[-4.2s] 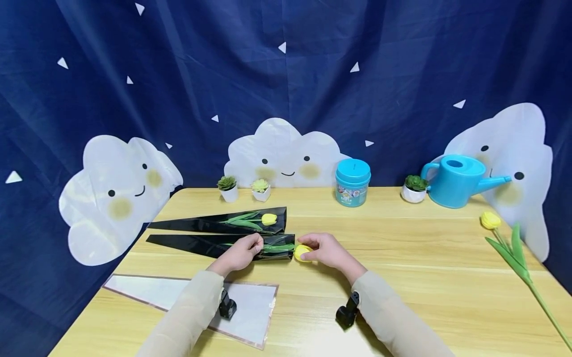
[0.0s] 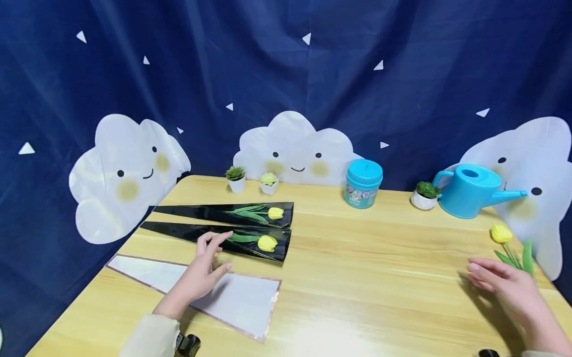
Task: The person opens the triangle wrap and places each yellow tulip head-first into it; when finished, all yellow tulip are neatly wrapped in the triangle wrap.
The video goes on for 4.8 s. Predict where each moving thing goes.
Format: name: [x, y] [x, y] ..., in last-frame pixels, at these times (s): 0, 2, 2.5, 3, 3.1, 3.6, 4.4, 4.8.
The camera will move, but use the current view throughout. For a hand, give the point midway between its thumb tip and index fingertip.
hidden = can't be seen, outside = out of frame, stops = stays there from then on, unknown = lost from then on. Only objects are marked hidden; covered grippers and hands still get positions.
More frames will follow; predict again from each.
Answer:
white triangle wrap: [209, 289] [208, 284] [204, 282] [208, 279] [210, 277] stops
yellow tulip: [527, 280] hidden hidden [492, 259] [479, 258] [413, 254] [351, 260] [335, 265]
left hand: [229, 250] [230, 286] [232, 281] [236, 276] [237, 276] stops

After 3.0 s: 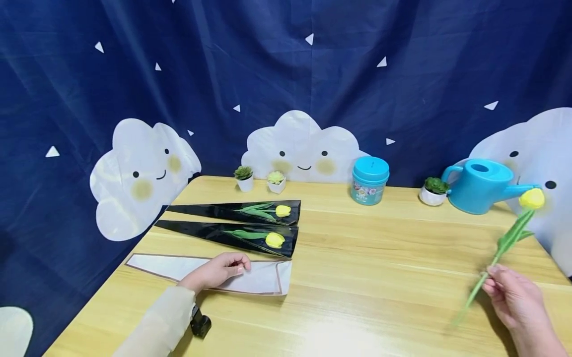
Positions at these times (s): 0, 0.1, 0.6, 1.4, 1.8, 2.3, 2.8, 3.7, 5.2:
yellow tulip: [500, 253] [485, 252] [416, 249] [355, 255] [340, 260] [323, 262] [323, 265] [324, 263] [323, 268]
right hand: [492, 271] [473, 269] [399, 259] [334, 263] [319, 270] [303, 283] [308, 273] [328, 254] [327, 268]

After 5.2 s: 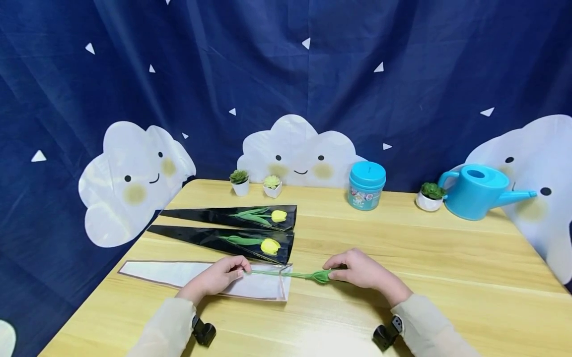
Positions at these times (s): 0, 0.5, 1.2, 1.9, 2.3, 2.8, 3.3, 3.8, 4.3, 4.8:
yellow tulip: [320, 276] [298, 285] [292, 284] [290, 282] [290, 280] [276, 278] [256, 278] [248, 276] [240, 274] [235, 271]
left hand: [244, 274] [245, 274] [247, 275] [247, 273] [246, 272] [248, 270] [250, 272] [253, 270] stops
right hand: [324, 275] [304, 283] [300, 280] [335, 300] [341, 297] [329, 296] [310, 295] [298, 291] [288, 288] [284, 284]

